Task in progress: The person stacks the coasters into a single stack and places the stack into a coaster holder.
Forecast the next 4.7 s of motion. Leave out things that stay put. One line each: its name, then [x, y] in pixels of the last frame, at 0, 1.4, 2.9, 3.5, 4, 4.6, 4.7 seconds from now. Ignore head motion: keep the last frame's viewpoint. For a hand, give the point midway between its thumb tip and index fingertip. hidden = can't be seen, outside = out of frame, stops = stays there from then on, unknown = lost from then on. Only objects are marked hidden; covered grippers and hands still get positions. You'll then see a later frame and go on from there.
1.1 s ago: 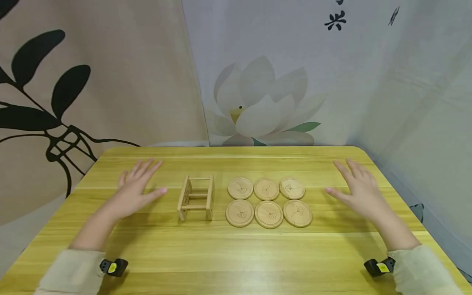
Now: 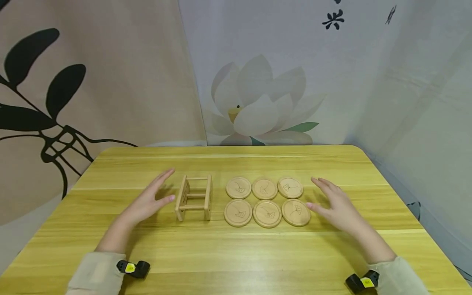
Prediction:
round wooden coaster: [296, 212] [296, 212] [297, 212] [296, 209] [287, 210] [277, 212] [275, 212]
left hand: [171, 182] [178, 190] stops
right hand: [305, 190] [292, 213] [292, 212] [292, 209] [283, 211] [273, 213] [272, 214]

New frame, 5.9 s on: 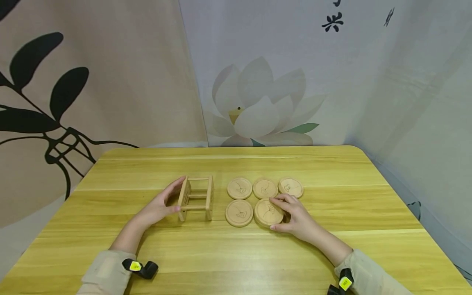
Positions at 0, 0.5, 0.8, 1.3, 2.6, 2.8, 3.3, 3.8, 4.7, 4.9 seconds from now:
right hand: [265, 213] [264, 213] [264, 213] [265, 212] [246, 209] [242, 209] [237, 212] stops

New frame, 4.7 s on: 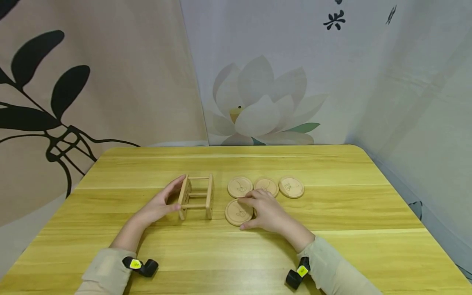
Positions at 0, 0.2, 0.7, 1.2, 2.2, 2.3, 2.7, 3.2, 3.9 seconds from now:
round wooden coaster: [239, 211] [239, 211] [239, 210] [240, 208] [254, 204] [256, 204] [263, 205] [270, 208] hidden
right hand: [234, 213] [234, 213] [234, 211] [235, 208] [249, 205] [251, 205] [259, 207] [265, 208] unknown

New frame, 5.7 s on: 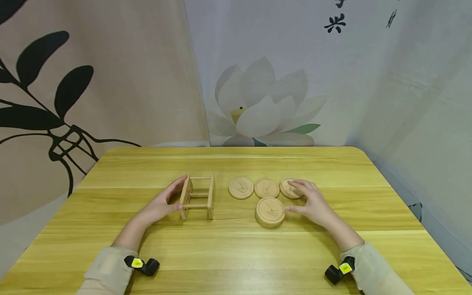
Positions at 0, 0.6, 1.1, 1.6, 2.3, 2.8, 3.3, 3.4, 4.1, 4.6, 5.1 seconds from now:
round wooden coaster: [292, 188] [292, 188] [292, 188] [292, 188] [293, 188] [293, 187] [292, 187] [292, 187] [287, 194] [281, 201] [277, 204]
right hand: [281, 194] [288, 189] [287, 187] [285, 187] [285, 187] [286, 186] [285, 186] [284, 186] [280, 195] [274, 201] [269, 205]

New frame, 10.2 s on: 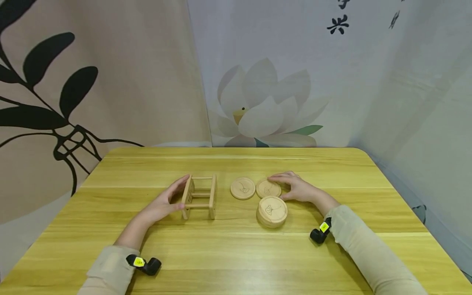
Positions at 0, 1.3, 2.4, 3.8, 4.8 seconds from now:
round wooden coaster: [268, 188] [271, 185] [274, 180] [276, 196] [274, 206]
right hand: [269, 189] [270, 185] [272, 181] [276, 197] [274, 207]

